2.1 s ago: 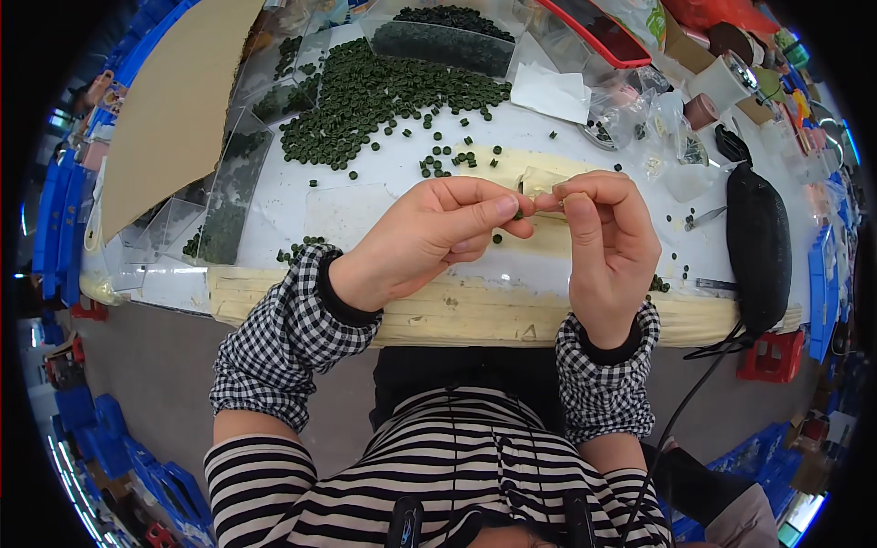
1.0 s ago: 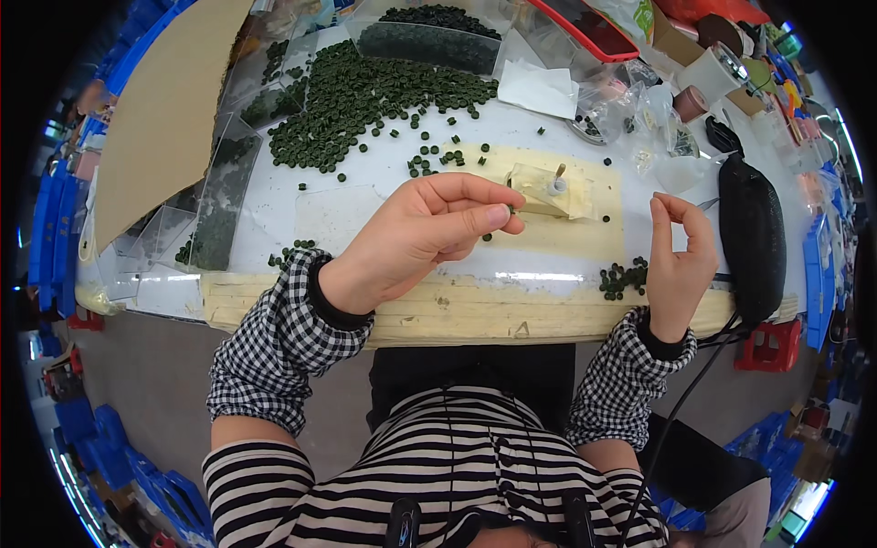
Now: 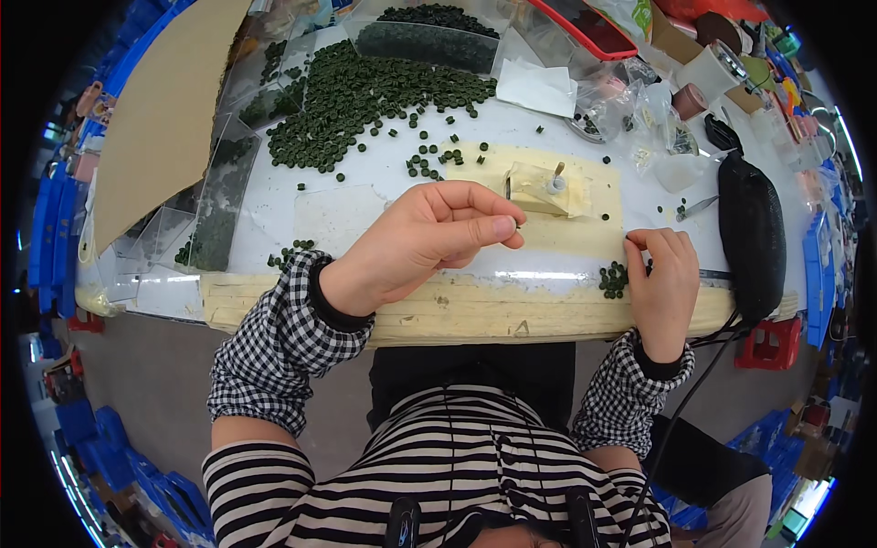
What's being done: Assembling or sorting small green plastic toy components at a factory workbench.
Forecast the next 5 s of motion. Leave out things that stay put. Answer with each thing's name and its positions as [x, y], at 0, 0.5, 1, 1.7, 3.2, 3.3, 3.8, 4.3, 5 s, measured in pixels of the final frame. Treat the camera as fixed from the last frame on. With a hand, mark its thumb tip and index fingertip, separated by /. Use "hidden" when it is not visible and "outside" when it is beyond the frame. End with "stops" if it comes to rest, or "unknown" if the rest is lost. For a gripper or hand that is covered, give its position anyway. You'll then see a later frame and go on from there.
small green plastic disc: hidden [539, 234] [528, 228] [519, 224] [526, 219] [523, 216] [522, 216] [523, 218] [523, 231]
left hand: [503, 222]/[519, 220] [508, 232]/[522, 227] [506, 230]/[522, 221] [497, 210]/[512, 225] [498, 234]/[514, 215] [498, 231]/[511, 211] [501, 233]/[511, 209] [498, 236]/[508, 213] [497, 243]/[508, 226]
right hand: [636, 244]/[641, 241] [546, 245]/[546, 234] [534, 238]/[530, 228] [531, 242]/[532, 223] [531, 250]/[531, 220] [526, 250]/[527, 219] [522, 253]/[524, 218] [524, 253]/[528, 217] [522, 263]/[522, 232]

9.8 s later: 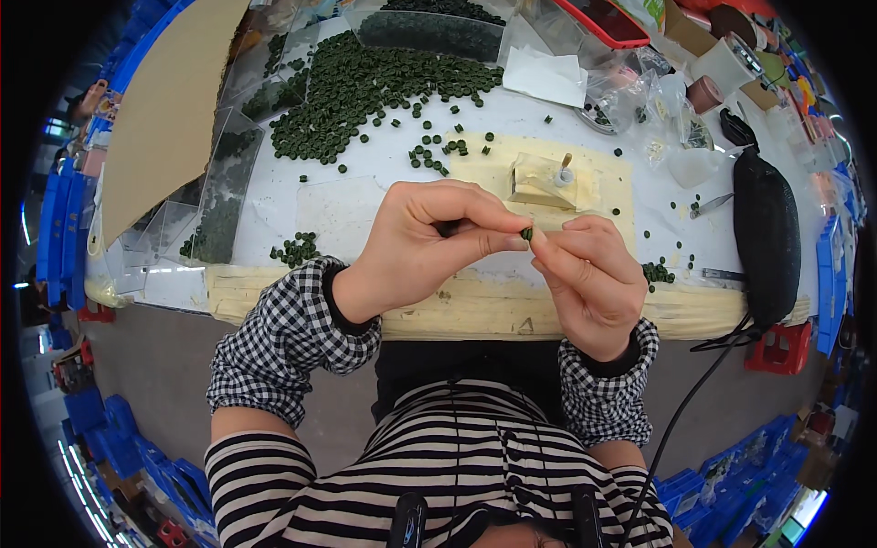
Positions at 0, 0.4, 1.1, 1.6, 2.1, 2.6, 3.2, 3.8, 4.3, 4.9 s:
small green plastic wheel: [526, 234] [527, 236] [529, 236] [528, 240] [527, 245] [506, 223] [373, 98] hidden hidden hidden
small green plastic disc: [529, 234] [529, 237] [532, 235] [529, 238] [527, 243] [507, 222] [373, 98] hidden hidden hidden
left hand: [503, 246]/[522, 228] [507, 247]/[522, 232] [511, 252]/[525, 224] [512, 250]/[517, 229] [510, 254]/[519, 233] [493, 238]/[498, 218] [365, 103]/[376, 91] [351, 99]/[377, 81] [460, 161]/[443, 156] [330, 72]/[333, 87]
right hand: [536, 263]/[531, 237] [538, 263]/[533, 240] [536, 263]/[535, 234] [537, 258]/[538, 230] [536, 261]/[537, 232] [552, 256]/[556, 226] [563, 243]/[562, 217] [494, 270]/[494, 251] [492, 266]/[493, 248] [463, 238]/[435, 189]

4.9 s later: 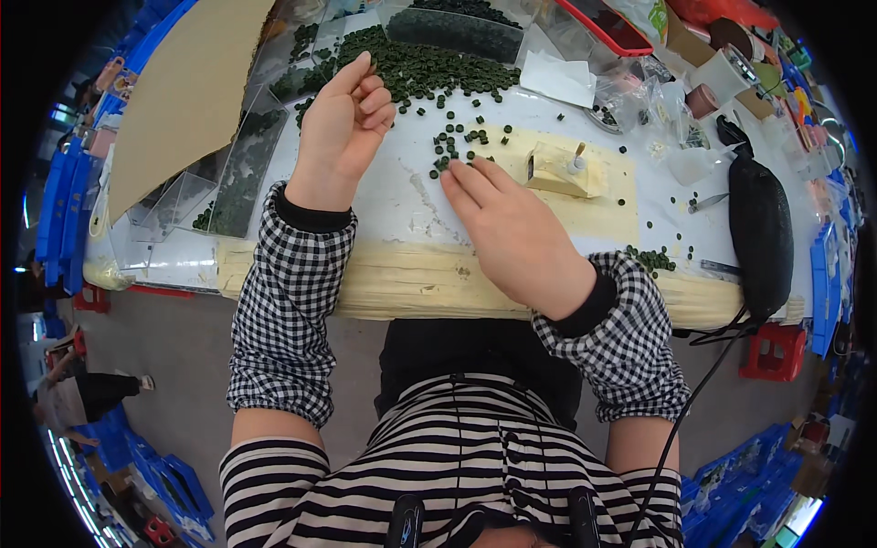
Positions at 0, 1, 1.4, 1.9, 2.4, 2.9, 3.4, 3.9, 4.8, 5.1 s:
small bunch of green plastic parts: [319, 223] [319, 223] [327, 220] [382, 227] [448, 237] [437, 233] [452, 240] [450, 231] stops
small green plastic wheel: hidden hidden hidden hidden hidden hidden hidden hidden [418, 208] [460, 188]
left hand: [365, 58]/[367, 72] [254, 156]/[266, 168] [353, 206]/[316, 205] [416, 215]/[396, 216] [469, 215]/[455, 208] [332, 143]/[439, 137] [462, 277]/[479, 203] [322, 212]/[320, 195] [410, 215]/[419, 204] [536, 173]/[546, 168]
right hand: [482, 222]/[458, 174] [396, 223]/[351, 191] [421, 225]/[386, 191] [532, 258]/[522, 229] [564, 261]/[560, 236] [566, 262]/[563, 237] [563, 265]/[563, 244] [565, 263]/[566, 244] [640, 238]/[643, 224] [605, 155]/[609, 141]

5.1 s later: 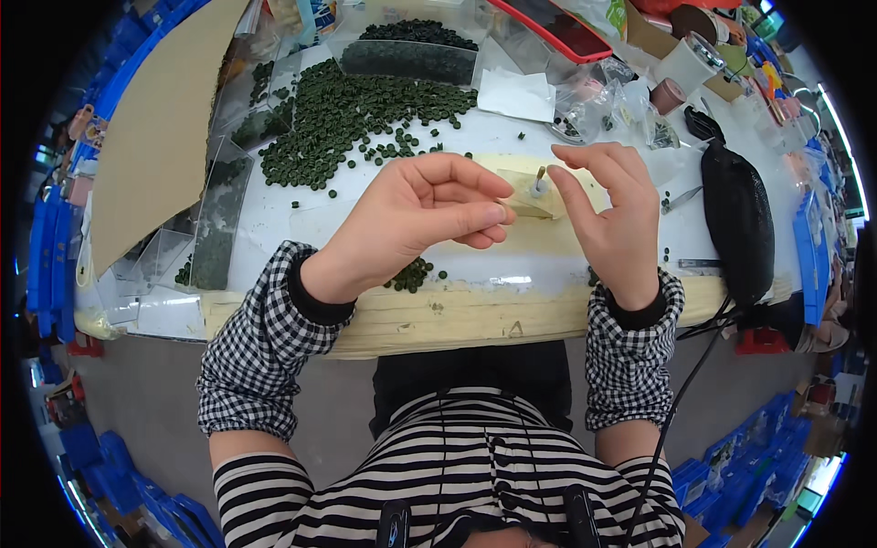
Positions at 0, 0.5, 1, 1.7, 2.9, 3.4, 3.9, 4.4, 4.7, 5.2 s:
small green plastic wheel: [420, 229] [488, 190] [496, 199] [497, 202] [490, 197] [499, 208] [507, 217] [509, 222] [509, 223] [503, 213]
small green plastic disc: hidden hidden hidden hidden hidden hidden [525, 218] [517, 218] [516, 219] [507, 213]
left hand: [492, 207]/[503, 199] [468, 184]/[496, 175] [479, 198]/[502, 186] [482, 205]/[499, 188] [477, 199]/[496, 186] [484, 211]/[499, 195] [490, 226]/[503, 203] [492, 236]/[501, 213] [490, 237]/[499, 217] [485, 222]/[496, 205]
right hand: [564, 174]/[568, 159] [555, 184]/[560, 174] [563, 177]/[560, 167] [557, 176]/[546, 172] [635, 237]/[637, 231] [586, 234]/[591, 224] [530, 231]/[528, 214] [521, 233]/[521, 216] [520, 236]/[521, 218] [518, 248]/[513, 214]

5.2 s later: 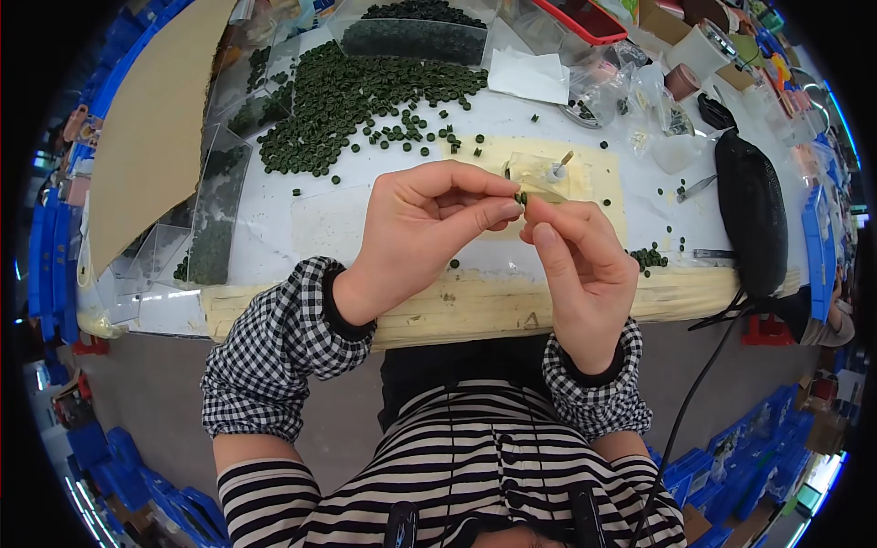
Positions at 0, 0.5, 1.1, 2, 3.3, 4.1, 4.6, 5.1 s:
left hand: [500, 208]/[512, 190] [503, 217]/[518, 199] [504, 216]/[520, 197] [506, 214]/[520, 195] [507, 220]/[521, 201] [503, 218]/[518, 198] [508, 226]/[512, 205] [511, 229]/[508, 208]

